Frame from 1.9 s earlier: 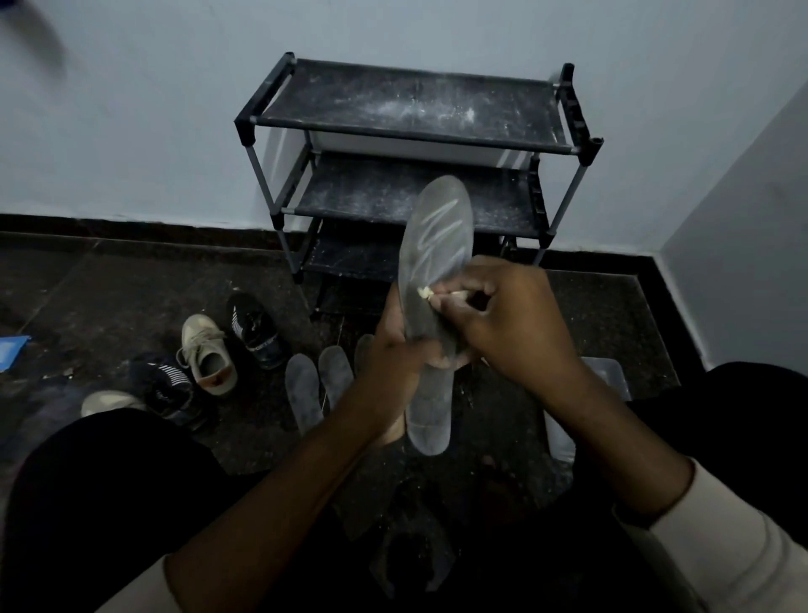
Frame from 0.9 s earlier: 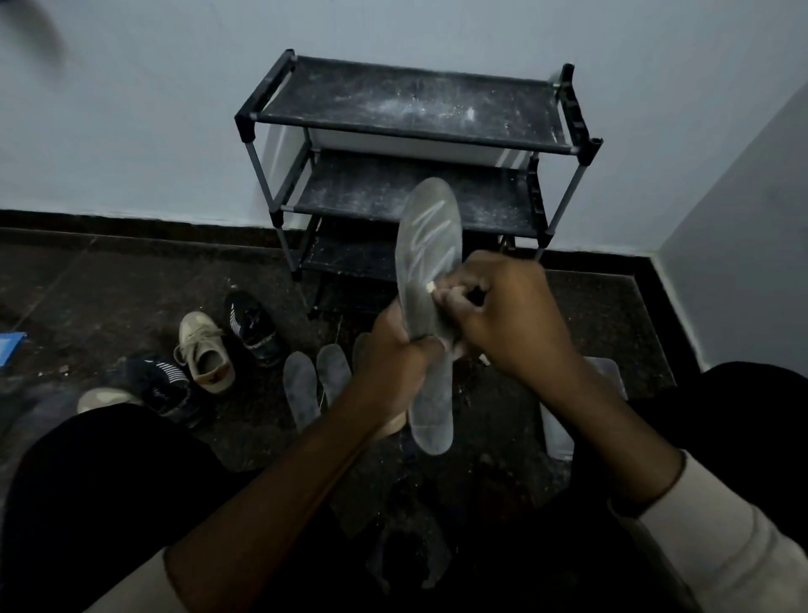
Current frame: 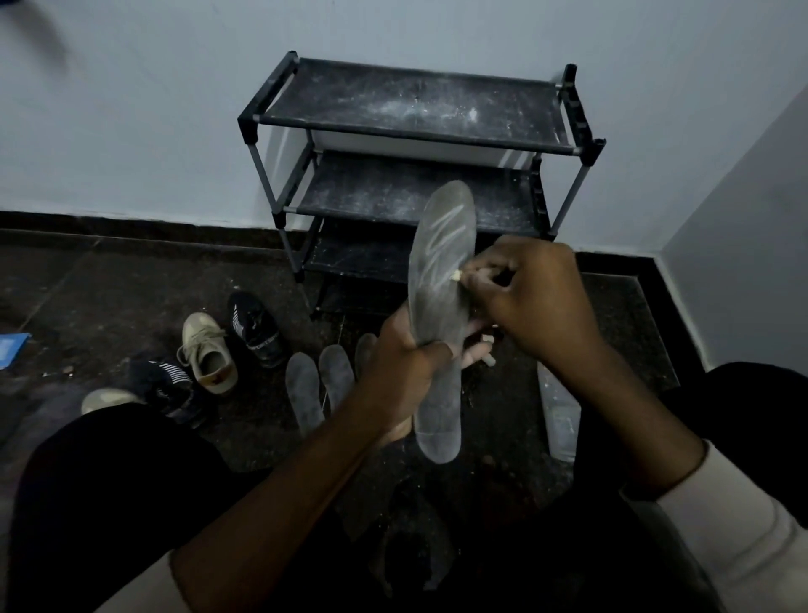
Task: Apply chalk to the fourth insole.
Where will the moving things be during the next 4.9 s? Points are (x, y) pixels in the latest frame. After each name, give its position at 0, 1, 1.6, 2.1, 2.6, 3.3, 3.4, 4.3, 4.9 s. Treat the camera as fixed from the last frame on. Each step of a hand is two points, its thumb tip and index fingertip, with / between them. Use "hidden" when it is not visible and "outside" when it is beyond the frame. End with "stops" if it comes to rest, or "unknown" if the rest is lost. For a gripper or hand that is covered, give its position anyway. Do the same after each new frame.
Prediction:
dark olive-grey insole: (439, 321) (425, 334) (428, 338) (437, 339) (435, 343) (428, 340) (430, 341) (434, 345) (431, 353)
small piece of chalk: (457, 276) (432, 293) (431, 296) (457, 282) (428, 296) (428, 301) (429, 288) (432, 291) (414, 306)
left hand: (457, 348)/(464, 290) (445, 339)/(443, 287) (453, 351)/(455, 292) (456, 343)/(460, 290) (455, 352)/(466, 314) (447, 344)/(452, 302) (449, 345)/(457, 301) (455, 350)/(457, 294) (458, 355)/(448, 288)
right hand: (471, 271)/(462, 271) (446, 308)/(434, 275) (442, 305)/(434, 292) (466, 278)/(462, 276) (436, 294)/(433, 287) (437, 310)/(437, 294) (435, 295)/(436, 284) (435, 291)/(430, 279) (419, 304)/(411, 296)

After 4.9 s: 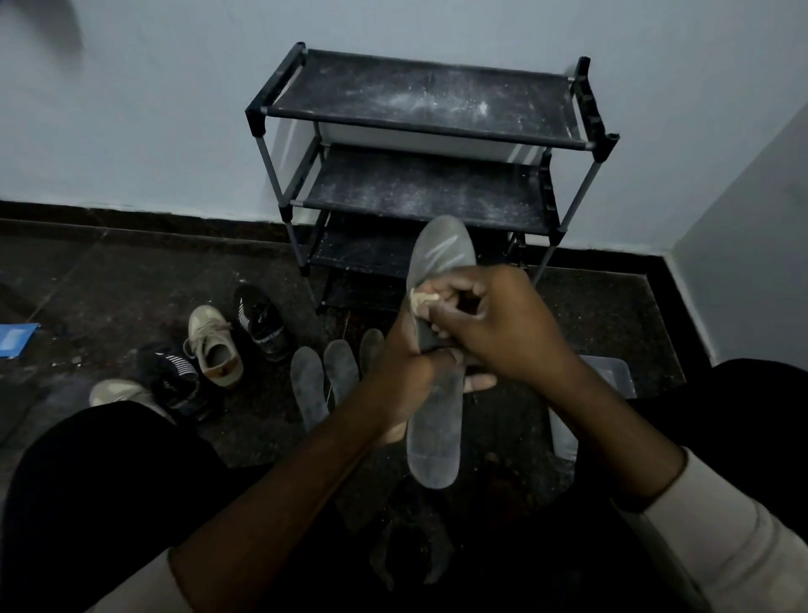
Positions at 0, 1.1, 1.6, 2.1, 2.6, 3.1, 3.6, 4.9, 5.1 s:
dark olive-grey insole: (438, 349) (448, 356) (429, 362) (442, 361) (441, 368) (442, 364) (442, 368) (447, 382) (443, 381)
small piece of chalk: (422, 302) (439, 277) (437, 307) (453, 273) (430, 291) (459, 267) (456, 266) (440, 266) (427, 293)
left hand: (466, 351)/(457, 284) (470, 362)/(457, 275) (451, 339)/(439, 277) (449, 336)/(452, 309) (452, 330)/(462, 320) (448, 334)/(456, 305) (455, 339)/(458, 303) (470, 348)/(474, 289) (466, 343)/(468, 298)
right hand: (427, 300)/(419, 291) (441, 280)/(435, 268) (439, 312)/(436, 301) (454, 272)/(454, 274) (432, 288)/(434, 300) (458, 267)/(462, 279) (454, 267)/(456, 276) (439, 261)/(440, 269) (425, 289)/(427, 294)

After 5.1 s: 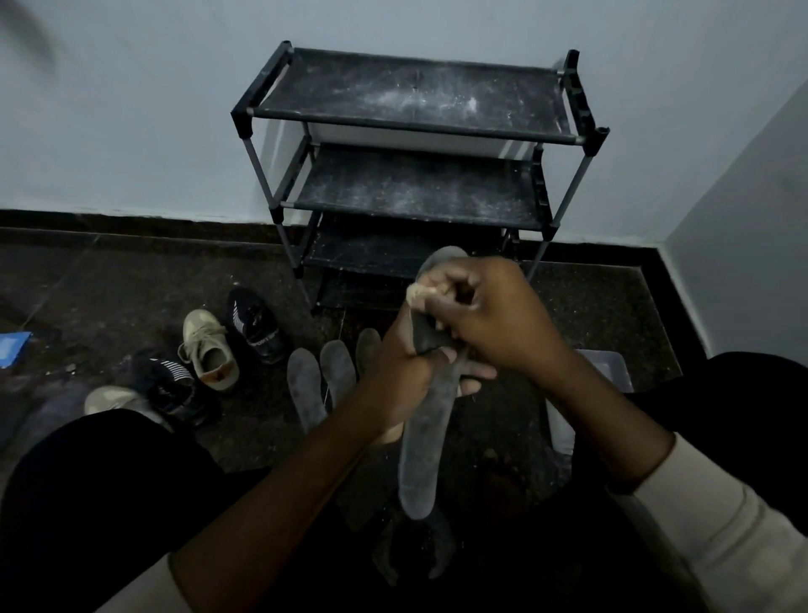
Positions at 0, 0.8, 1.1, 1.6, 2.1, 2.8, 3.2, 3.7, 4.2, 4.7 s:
dark olive-grey insole: (437, 382) (437, 382) (434, 389) (435, 392) (430, 388) (430, 388) (424, 385) (429, 386) (414, 382) (397, 365)
small piece of chalk: (418, 294) (455, 249) (435, 283) (429, 272) (445, 274) (451, 271) (439, 307) (432, 292) (422, 309) (407, 311)
left hand: (458, 343)/(460, 298) (460, 351)/(454, 280) (460, 340)/(442, 280) (443, 341)/(446, 282) (437, 342)/(432, 273) (435, 338)/(433, 282) (429, 335)/(425, 276) (436, 337)/(438, 294) (412, 333)/(418, 294) (385, 315)/(391, 293)
right hand: (415, 291)/(418, 296) (455, 244)/(457, 255) (435, 279)/(438, 287) (430, 266)/(431, 275) (442, 272)/(444, 281) (449, 271)/(454, 278) (441, 309)/(445, 314) (432, 291)/(434, 293) (424, 311)/(427, 315) (412, 316)/(413, 322)

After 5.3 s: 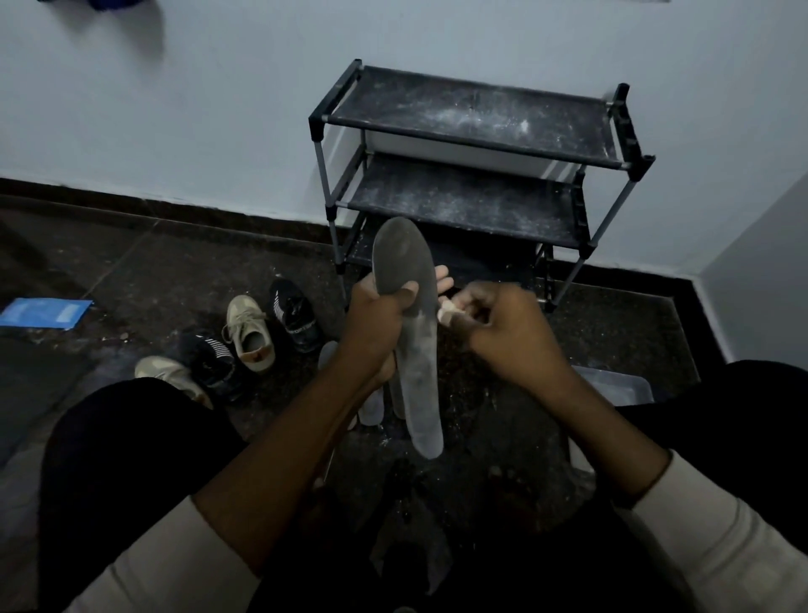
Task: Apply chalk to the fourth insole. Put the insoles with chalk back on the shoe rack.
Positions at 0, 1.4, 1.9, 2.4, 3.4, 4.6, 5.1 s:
dark olive-grey insole: (415, 336) hidden hidden (427, 364) stops
small piece of chalk: (446, 307) (444, 367) (437, 374) (453, 375) (589, 443) stops
right hand: (444, 312)/(446, 315) (445, 362)/(443, 365) (437, 368)/(437, 372) (459, 372)/(459, 370) (602, 441)/(601, 434) unknown

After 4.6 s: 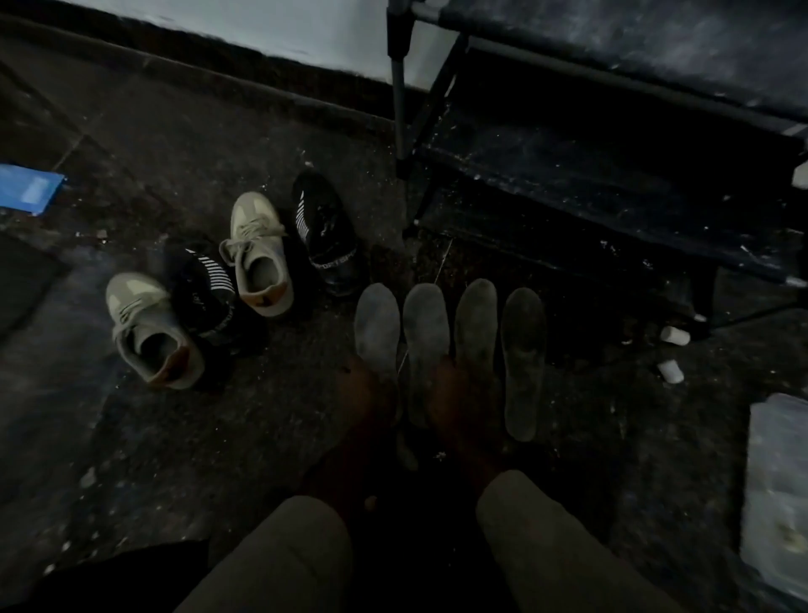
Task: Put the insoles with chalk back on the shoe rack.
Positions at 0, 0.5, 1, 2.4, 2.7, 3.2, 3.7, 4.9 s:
light grey insole: hidden hidden (389, 344) (532, 3) outside outside outside outside
light grey insole: hidden hidden (437, 344) (638, 9) (613, 6) (606, 18) outside outside

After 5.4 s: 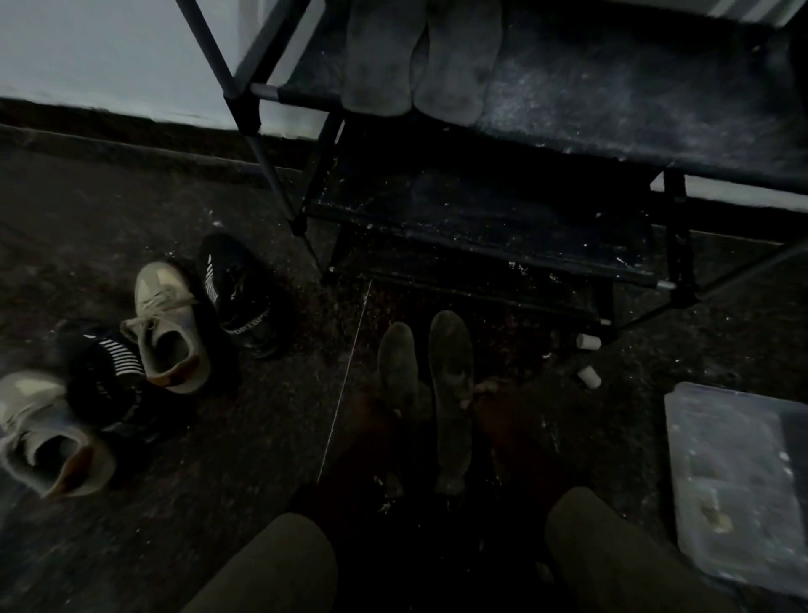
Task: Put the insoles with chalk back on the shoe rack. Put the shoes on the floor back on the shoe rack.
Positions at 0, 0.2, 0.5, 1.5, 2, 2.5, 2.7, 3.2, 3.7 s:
dark olive-grey insole: (452, 399) (458, 397) (472, 392) (653, 101) (634, 76) (620, 56) (633, 27) (667, 4) hidden
olive-grey insole: hidden hidden (391, 372) (514, 108) (528, 73) (545, 59) (549, 44) (549, 44) hidden

